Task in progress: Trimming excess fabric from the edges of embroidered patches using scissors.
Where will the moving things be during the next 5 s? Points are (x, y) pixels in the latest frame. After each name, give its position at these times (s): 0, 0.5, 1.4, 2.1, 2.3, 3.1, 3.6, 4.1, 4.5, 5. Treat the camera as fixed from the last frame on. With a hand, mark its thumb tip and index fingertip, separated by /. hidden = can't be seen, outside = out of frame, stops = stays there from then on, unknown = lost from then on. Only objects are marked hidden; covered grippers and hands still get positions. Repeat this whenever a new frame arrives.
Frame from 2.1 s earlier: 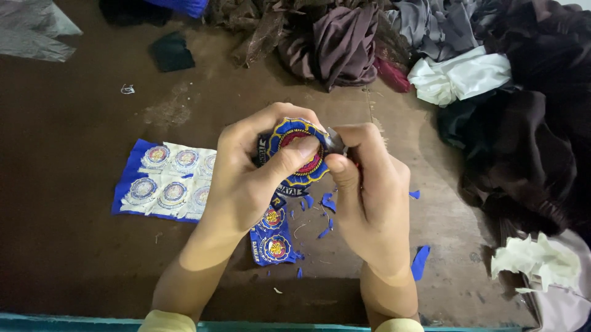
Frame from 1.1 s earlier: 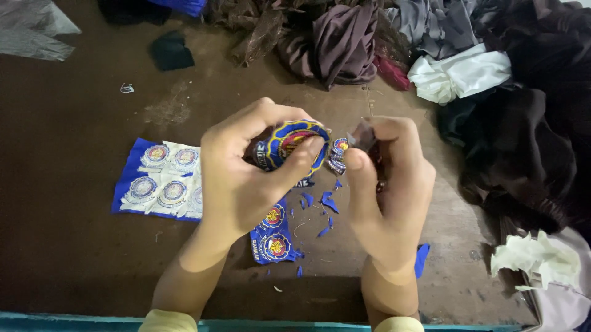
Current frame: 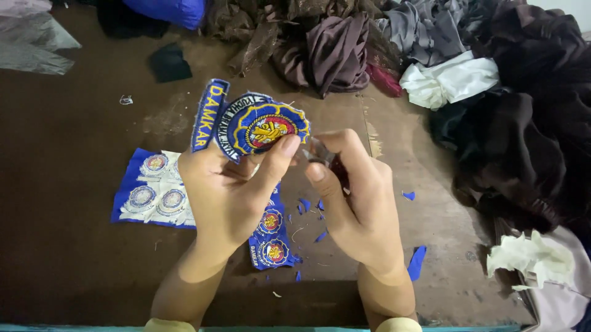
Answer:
cut-out embroidered DAMKAR patch: (260, 127) (266, 135) (258, 130) (266, 129) (267, 128) (275, 127) (278, 126) (280, 125) (278, 120) (275, 135)
metal thread snips: (328, 158) (323, 153) (317, 150) (322, 148) (323, 148) (326, 147) (329, 148) (331, 149) (342, 147) (338, 147)
left hand: (292, 138)/(290, 136) (297, 142)/(293, 138) (294, 137)/(289, 145) (301, 137)/(297, 153) (301, 135)/(299, 150) (307, 137)/(295, 163) (308, 138)/(304, 152) (310, 139)/(307, 141) (306, 136)/(306, 136) (308, 143)/(309, 146)
right hand: (311, 163)/(313, 160) (317, 158)/(312, 162) (314, 158)/(312, 163) (318, 155)/(315, 158) (317, 154)/(317, 159) (322, 155)/(322, 157) (326, 157)/(325, 157) (332, 159)/(325, 163) (341, 155)/(336, 169) (334, 157)/(333, 146)

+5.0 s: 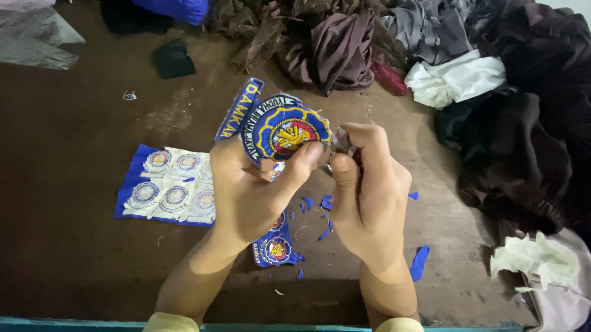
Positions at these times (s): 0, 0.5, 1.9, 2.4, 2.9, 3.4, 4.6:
metal thread snips: (344, 145) (341, 147) (337, 144) (336, 148) (333, 149) (331, 150) (352, 153)
left hand: (314, 141)/(316, 144) (321, 146)/(323, 149) (316, 143)/(316, 157) (311, 137)/(309, 146) (311, 141)/(309, 148) (309, 141)/(309, 151) (307, 128)/(299, 122)
right hand: (341, 155)/(339, 144) (343, 159)/(333, 148) (339, 157)/(328, 150) (336, 156)/(332, 153) (334, 157)/(327, 155) (332, 162)/(324, 153) (329, 156)/(336, 140)

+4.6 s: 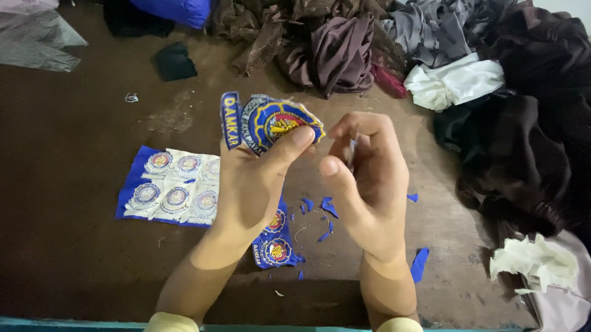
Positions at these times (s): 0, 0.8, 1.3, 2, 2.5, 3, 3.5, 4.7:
cut-out embroidered DAMKAR patch: (274, 124) (304, 135) (307, 160) (298, 157) (296, 155) (295, 156) (296, 153) (285, 150)
metal thread snips: (352, 153) (390, 157) (364, 162) (334, 153) (335, 153) (336, 154) (336, 150) (335, 155)
left hand: (307, 128)/(299, 123) (327, 151)/(309, 113) (332, 164)/(332, 144) (317, 148)/(319, 144) (317, 148)/(315, 145) (317, 148)/(320, 144) (314, 143)/(318, 140) (312, 147)/(308, 149)
right hand: (329, 156)/(336, 140) (347, 145)/(345, 146) (340, 156)/(348, 146) (334, 159)/(327, 166) (333, 159)/(330, 162) (337, 160)/(330, 163) (339, 160)/(333, 160) (335, 162)/(331, 157)

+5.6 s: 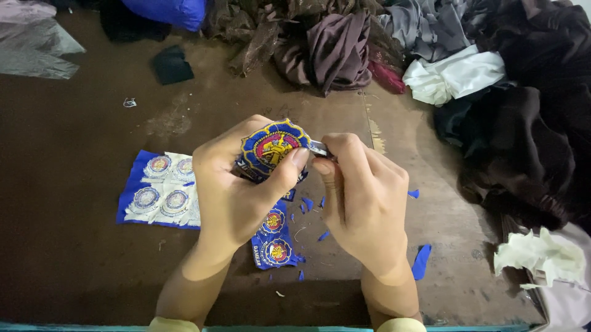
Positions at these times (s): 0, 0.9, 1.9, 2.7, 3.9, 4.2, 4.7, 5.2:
cut-out embroidered DAMKAR patch: (274, 152) (273, 150) (287, 150) (288, 158) stops
left hand: (304, 146)/(297, 152) (299, 144)/(293, 153) (299, 137)/(303, 133) (305, 146)/(309, 136) (308, 146)/(318, 133) (309, 146)/(316, 132) (305, 142)/(315, 130) (302, 141)/(307, 125)
right hand: (321, 157)/(326, 156) (318, 155)/(323, 156) (327, 153)/(327, 145) stops

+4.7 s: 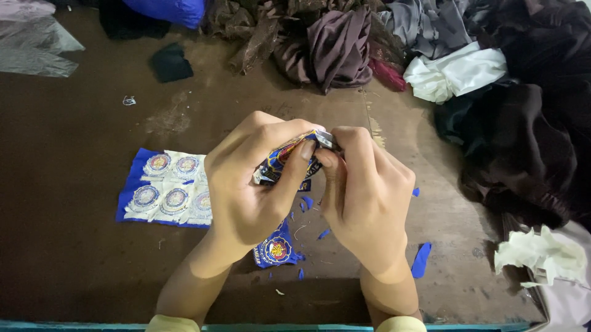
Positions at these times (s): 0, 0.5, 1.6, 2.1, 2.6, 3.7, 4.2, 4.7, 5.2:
cut-out embroidered DAMKAR patch: (288, 158) (291, 155) (297, 166) (295, 165) (289, 161) (344, 192) (360, 143) (341, 142) (341, 142)
metal thread snips: (325, 140) (326, 141) (323, 146) (321, 143) (319, 141) (389, 217) (387, 150) (328, 161) (303, 194)
blue fabric piece with two patches: (275, 238) (275, 238) (275, 238) (275, 238) (275, 238) (275, 238) (275, 238) (273, 218) (252, 183)
left hand: (303, 139)/(314, 127) (301, 138)/(306, 123) (296, 143)/(305, 130) (297, 140)/(308, 130) (296, 134)/(305, 127) (323, 184)/(322, 171) (308, 168)/(301, 164) (266, 209)/(259, 203) (255, 191)/(248, 187)
right hand: (328, 150)/(331, 149) (326, 149)/(333, 145) (324, 146)/(331, 151) (324, 145)/(331, 154) (319, 147)/(326, 146) (353, 183)/(365, 191) (371, 142)/(385, 162) (319, 177)/(324, 171) (282, 200)/(281, 189)

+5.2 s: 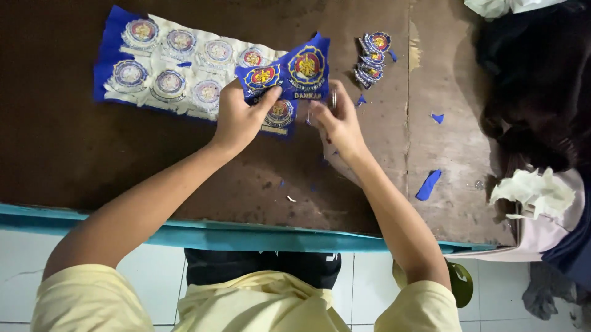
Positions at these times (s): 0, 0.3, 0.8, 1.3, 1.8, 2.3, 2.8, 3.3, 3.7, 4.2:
metal thread snips: (333, 101) (298, 132) (300, 125) (301, 121) (301, 123) (303, 120) (303, 124) (301, 129) (303, 129) (306, 128)
blue fabric piece with two patches: (284, 74) (278, 65) (289, 75) (290, 74) (295, 81) (301, 84) (298, 88) (298, 95) stops
left hand: (280, 89)/(271, 83) (271, 78)/(268, 79) (283, 91)/(273, 85) (285, 91)/(276, 84) (288, 98)/(280, 91) (294, 102)/(286, 97) (298, 109)/(289, 99) (296, 103)/(294, 100) (298, 105)/(298, 97) (298, 106)/(299, 98)
right hand: (309, 105)/(308, 92) (293, 118)/(282, 119) (303, 116)/(284, 119) (305, 114)/(291, 124) (307, 115)/(290, 122) (310, 115)/(296, 127) (308, 115)/(303, 138) (306, 117)/(303, 139) (308, 117)/(305, 134) (312, 114)/(311, 144)

